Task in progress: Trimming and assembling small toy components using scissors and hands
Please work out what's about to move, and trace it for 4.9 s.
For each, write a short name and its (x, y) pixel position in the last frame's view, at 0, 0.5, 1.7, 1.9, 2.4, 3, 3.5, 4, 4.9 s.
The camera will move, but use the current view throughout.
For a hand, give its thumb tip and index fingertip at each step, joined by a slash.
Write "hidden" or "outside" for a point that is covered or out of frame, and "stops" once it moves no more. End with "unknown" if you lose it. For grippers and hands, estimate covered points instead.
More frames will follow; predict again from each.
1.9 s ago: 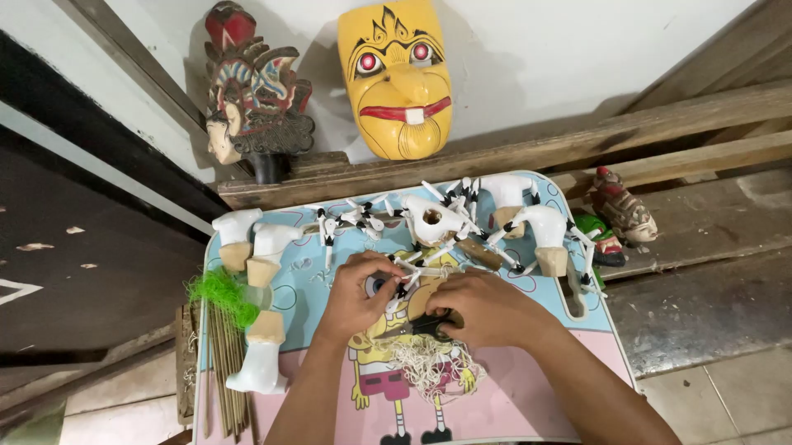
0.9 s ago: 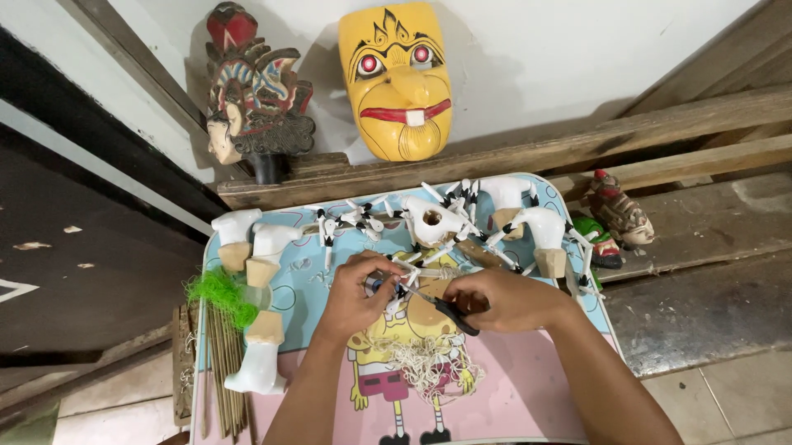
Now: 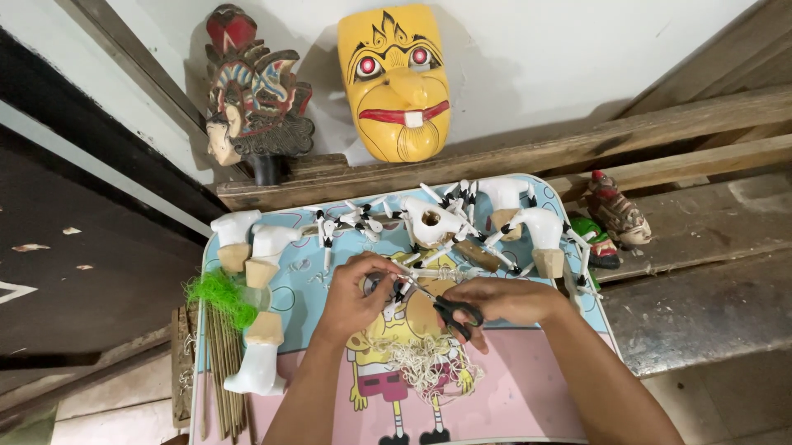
black-handled scissors: (442, 304) (441, 302) (431, 294) (430, 294) (429, 293) (427, 293) (426, 292) (426, 292) (428, 304)
white and black jointed puppet arm with string: (403, 286) (404, 285) (408, 286) (411, 287) (412, 288) (414, 285) (414, 272) (415, 271) (422, 271)
left hand: (395, 274)/(400, 273) (393, 274)/(399, 273) (395, 273)/(399, 270) (393, 274)/(397, 272) (393, 273)/(397, 273) (392, 274)/(397, 273) (392, 272)/(396, 272) (393, 273)/(396, 273) (376, 266)/(383, 270)
right hand: (451, 316)/(450, 328) (451, 307)/(448, 323) (442, 300)/(437, 313) (438, 300)/(429, 310) (441, 299)/(431, 309) (432, 303)/(428, 309) (430, 301)/(421, 307) (430, 302)/(423, 311) (433, 319)/(422, 317)

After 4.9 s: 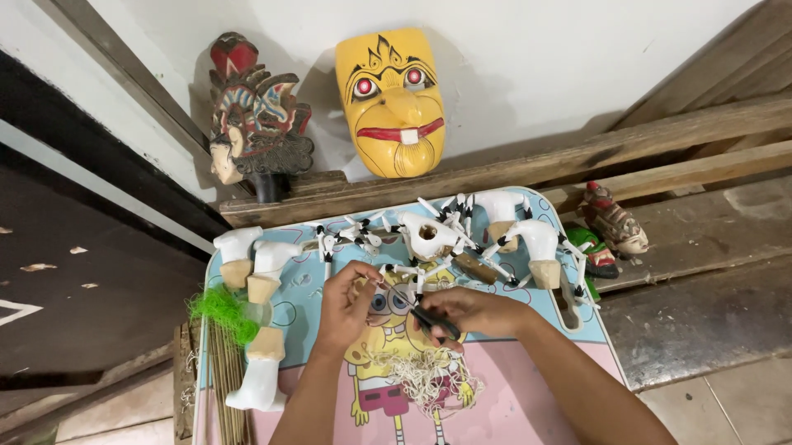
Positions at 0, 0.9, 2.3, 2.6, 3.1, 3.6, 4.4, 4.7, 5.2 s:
black-handled scissors: (424, 316) (453, 325) (437, 333) stops
white and black jointed puppet arm with string: (418, 283) (419, 287) (416, 299) (416, 298) (418, 301) (419, 297) (410, 286) (410, 280) (407, 279)
left hand: (374, 280)/(381, 283) (371, 274)/(377, 271) (407, 299)/(407, 294) (411, 301)/(409, 295) (412, 302)/(411, 293) (381, 281)/(394, 279) (407, 289)/(409, 273) (409, 295)/(409, 276) (398, 292)/(403, 273)
right hand: (430, 331)/(419, 330) (480, 343)/(465, 320) (413, 299)/(410, 280) (411, 312)/(405, 289) (420, 292)/(410, 290) (413, 339)/(405, 337) (419, 303)/(418, 293) (419, 302)/(411, 292) (418, 288)/(421, 274)

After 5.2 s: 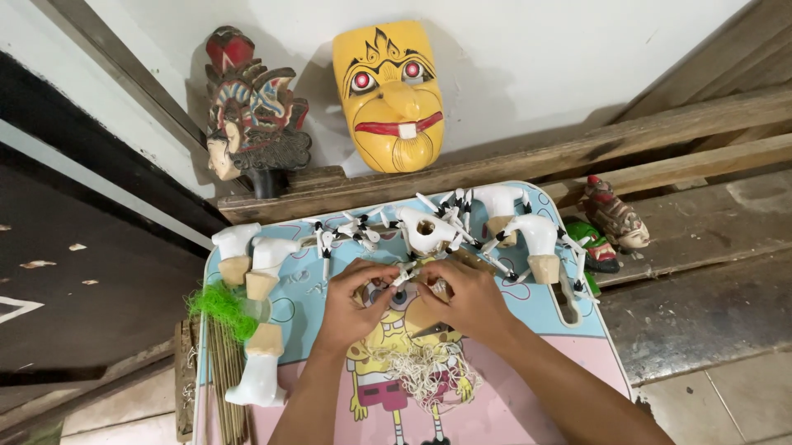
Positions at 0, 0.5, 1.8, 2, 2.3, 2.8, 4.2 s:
white and black jointed puppet arm with string: (405, 274) (400, 283) (393, 299) (393, 302) (395, 298) (397, 291) (386, 285)
left hand: (396, 288)/(400, 269) (395, 293)/(397, 278) (392, 284)/(389, 287) (390, 283)/(389, 288) (391, 285)/(390, 290) (389, 281)/(387, 286) (351, 266)/(365, 264)
right hand: (416, 283)/(419, 270) (414, 286)/(407, 276) (412, 291)/(407, 288) (411, 293)/(406, 289) (412, 294)/(408, 289) (411, 291)/(411, 287) (403, 291)/(399, 286)

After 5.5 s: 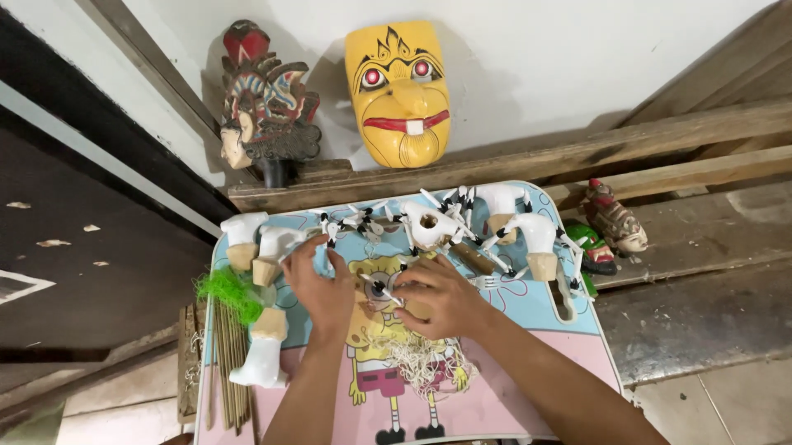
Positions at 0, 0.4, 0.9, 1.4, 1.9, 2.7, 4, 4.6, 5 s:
white and black jointed puppet arm: (330, 245) (331, 247) (342, 250) (338, 253) (381, 259) (392, 268) (378, 267) (375, 259) (383, 262)
left hand: (325, 252)/(326, 239) (340, 263)/(329, 241) (330, 262)/(325, 242) (342, 275)/(333, 246) (371, 272)/(372, 266) (385, 274)/(382, 264) (372, 265)/(370, 263) (370, 269)/(378, 261) (380, 269)/(384, 264)
right hand: (393, 310)/(395, 299) (399, 302)/(402, 300) (404, 297)/(402, 297) (404, 295)/(404, 297) (406, 278)/(406, 248) (410, 271)/(410, 254) (409, 293)/(405, 293) (414, 275)/(410, 273) (411, 277)/(408, 276)

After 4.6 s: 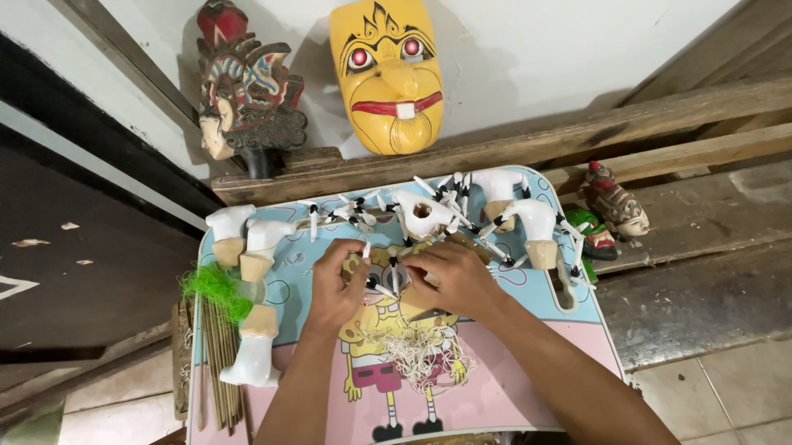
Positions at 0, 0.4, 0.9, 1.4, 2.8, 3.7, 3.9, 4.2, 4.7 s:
white and black jointed puppet arm: (366, 252) (374, 255) (373, 261) (368, 264) (351, 260) (352, 268) (348, 265) (344, 264) (354, 272)
left hand: (363, 261)/(371, 253) (373, 261)/(376, 256) (377, 269)/(376, 265) (379, 269)/(377, 263) (363, 266)/(369, 262) (380, 275)/(380, 271) (372, 265)/(373, 266) (370, 260)/(370, 261) (383, 272)/(383, 274)
right hand: (408, 267)/(403, 265) (405, 270)/(402, 268) (405, 271)/(402, 271) (409, 268)/(397, 253) (404, 266)/(399, 260) (390, 298)/(385, 295) (393, 297)/(386, 293) (396, 290)/(389, 283) (397, 286)/(395, 256)

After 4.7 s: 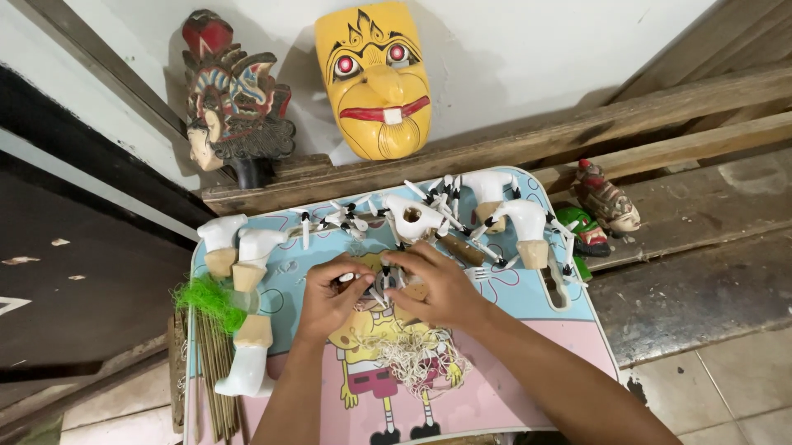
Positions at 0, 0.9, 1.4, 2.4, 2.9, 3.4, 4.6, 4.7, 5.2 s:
white and black jointed puppet arm: (345, 278) (348, 280) (346, 283) (342, 285) (337, 277) (332, 269) (348, 278) (342, 279) (346, 287)
left hand: (374, 277)/(375, 278) (381, 280)/(379, 277) (387, 285)/(385, 272) (384, 276)/(380, 273) (368, 262)/(366, 262) (353, 254)/(353, 256) (387, 276)/(384, 267) (383, 272)/(381, 261) (388, 280)/(388, 276)
right hand: (388, 290)/(385, 261) (385, 284)/(384, 279) (386, 281)/(390, 281) (389, 276)/(387, 271) (403, 261)/(396, 257) (404, 259)/(399, 255) (417, 269)/(423, 270) (414, 271)/(419, 270) (392, 280)/(393, 273)

